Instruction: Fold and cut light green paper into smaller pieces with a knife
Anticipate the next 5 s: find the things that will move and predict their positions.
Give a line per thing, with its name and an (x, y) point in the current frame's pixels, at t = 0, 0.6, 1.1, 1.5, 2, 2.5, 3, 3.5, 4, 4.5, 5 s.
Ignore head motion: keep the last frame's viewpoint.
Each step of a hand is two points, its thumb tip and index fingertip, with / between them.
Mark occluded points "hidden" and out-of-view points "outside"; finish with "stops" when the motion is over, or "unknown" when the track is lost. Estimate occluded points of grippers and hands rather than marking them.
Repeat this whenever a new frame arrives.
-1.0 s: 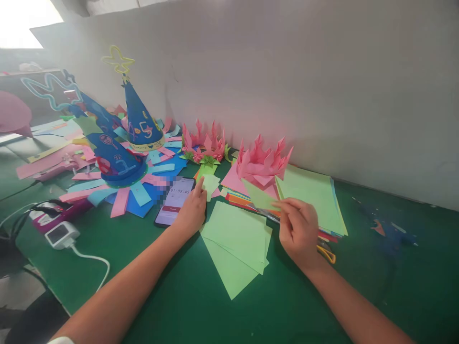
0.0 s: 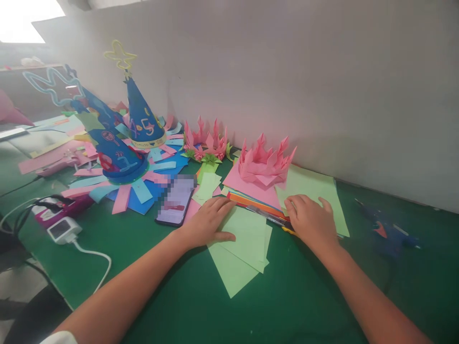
light green paper sheet: (244, 231) (240, 233) (236, 236) (240, 228) (244, 225) (253, 218) (237, 231) (252, 221) (254, 224) (259, 228) (263, 227)
large light green paper sheet: (246, 256) (244, 257) (235, 256) (251, 264) stops
left hand: (238, 240)/(238, 205) (234, 241)/(240, 205) (233, 218)/(230, 221) (226, 207)/(229, 210) (227, 208)/(225, 196) (237, 210)/(222, 195) (230, 203)/(216, 186) (242, 216)/(227, 202) (245, 224)/(246, 219) (254, 239)/(251, 240) (255, 235)/(243, 233)
right hand: (290, 202)/(288, 207) (269, 235)/(250, 222) (265, 244)/(255, 238) (263, 235)/(268, 215) (260, 240)/(256, 239) (266, 237)/(265, 212) (265, 249)/(259, 234) (269, 240)/(268, 241) (259, 247)/(256, 249) (261, 239)/(268, 231) (257, 239)/(254, 230)

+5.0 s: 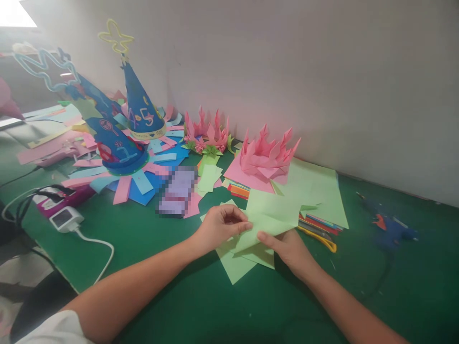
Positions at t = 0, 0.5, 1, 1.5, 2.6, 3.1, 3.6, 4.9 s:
light green paper sheet: (265, 216) (265, 217) (264, 217) (264, 216) (243, 209) stops
left hand: (256, 226)/(244, 224) (251, 220)/(236, 207) (250, 221)/(236, 208) (250, 222)/(236, 212) (231, 211)/(238, 213) (231, 217)/(237, 214) (226, 230)/(238, 214) (223, 234)/(237, 214)
right hand: (257, 230)/(254, 222) (253, 228)/(253, 227) (253, 228)/(254, 226) (252, 228)/(253, 223) (246, 242)/(233, 233) (242, 246)/(229, 232) (241, 249)/(226, 236) (237, 253)/(222, 245)

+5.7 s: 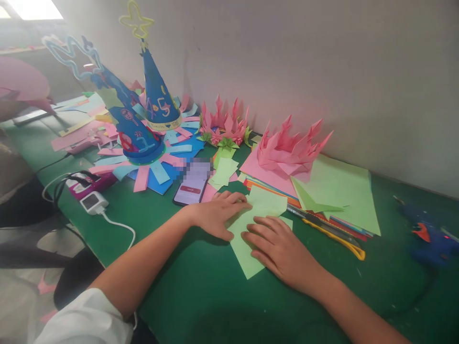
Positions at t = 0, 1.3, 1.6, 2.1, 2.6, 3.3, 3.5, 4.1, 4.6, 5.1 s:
light green paper sheet: (263, 206) (262, 210) (262, 210) (273, 199) (278, 209) (281, 213) (288, 206) (258, 234) (252, 228) (257, 230)
left hand: (231, 237)/(253, 209) (238, 239)/(254, 210) (237, 240)/(253, 209) (255, 214)/(253, 197) (263, 233)/(264, 211) (263, 233)/(262, 230) (254, 220)/(250, 222) (233, 192)/(243, 192) (233, 192)/(247, 191) (246, 211)/(259, 220)
right hand: (254, 250)/(244, 238) (287, 220)/(287, 227) (291, 219)/(287, 225) (298, 217)/(316, 206) (290, 219)/(302, 197) (282, 227)/(294, 201) (288, 220)/(306, 200) (282, 236)/(270, 237) (287, 238)/(264, 236) (275, 244)/(263, 238)

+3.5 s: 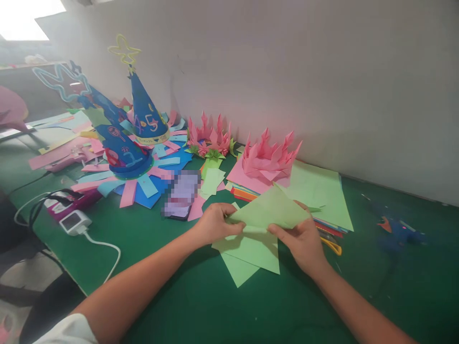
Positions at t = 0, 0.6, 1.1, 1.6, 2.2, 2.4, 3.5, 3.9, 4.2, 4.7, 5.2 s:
light green paper sheet: (270, 210) (245, 240) (239, 234) (245, 236) (246, 228) (245, 227) (246, 226) (244, 227) (245, 227) (246, 229) (251, 226)
left hand: (241, 226)/(237, 228) (221, 200)/(229, 200) (220, 200)/(234, 199) (233, 218)/(246, 226) (242, 230)/(244, 221) (238, 226)/(247, 216) (245, 225)/(247, 222) (239, 224)/(247, 220) (237, 224)/(247, 221) (238, 222)/(249, 228) (235, 221)/(251, 231)
right hand: (270, 223)/(285, 202) (267, 239)/(256, 242) (273, 241)/(251, 241) (261, 248)/(250, 243) (254, 228)/(257, 235) (254, 227)/(257, 228) (255, 226)/(250, 226) (256, 226)/(250, 226) (256, 225)/(253, 225) (256, 224)/(255, 225) (268, 223)/(260, 223)

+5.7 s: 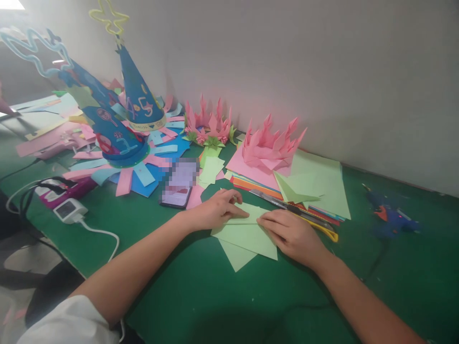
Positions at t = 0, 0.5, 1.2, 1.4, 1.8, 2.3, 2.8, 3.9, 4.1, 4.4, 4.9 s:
yellow utility knife: (310, 222) (310, 222) (310, 222) (310, 222) (310, 222) (310, 222) (310, 222) (310, 222) (310, 222) (310, 222) (301, 212)
left hand: (235, 211)/(248, 219) (236, 212)/(248, 219) (235, 213)/(248, 218) (234, 211)/(245, 219) (234, 212)/(244, 219) (237, 217)/(247, 219) (238, 226)/(251, 213) (238, 225)/(251, 215) (238, 226)/(251, 214) (236, 227)/(250, 214) (230, 224)/(249, 202)
right hand: (268, 228)/(257, 224) (266, 231)/(254, 227) (249, 232)/(236, 228) (246, 231)/(231, 229) (243, 234)/(228, 230) (281, 234)/(268, 229) (266, 232)/(253, 219) (252, 235)/(242, 226) (260, 237)/(252, 228) (282, 228)/(274, 225) (291, 214)/(279, 202)

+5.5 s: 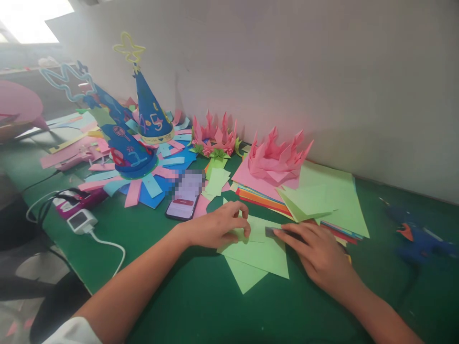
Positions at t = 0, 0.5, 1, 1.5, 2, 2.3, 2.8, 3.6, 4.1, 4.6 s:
yellow utility knife: (309, 244) (308, 244) (309, 249) (310, 250) (311, 252) (304, 254) (304, 250) (289, 257) (280, 257) (277, 255)
left hand: (236, 237)/(247, 237) (238, 222)/(247, 229) (239, 223)/(250, 230) (238, 230)/(250, 231) (238, 235)/(249, 231) (237, 227)/(250, 232) (232, 225)/(249, 229) (233, 223)/(250, 231) stops
right hand: (300, 242)/(275, 232) (293, 244)/(269, 238) (294, 246)/(268, 241) (296, 246)/(271, 242) (296, 248)/(271, 243) (299, 253)/(274, 248) (293, 250)/(272, 242) (282, 261)/(264, 255) (278, 259)/(256, 250) (276, 258)/(253, 248)

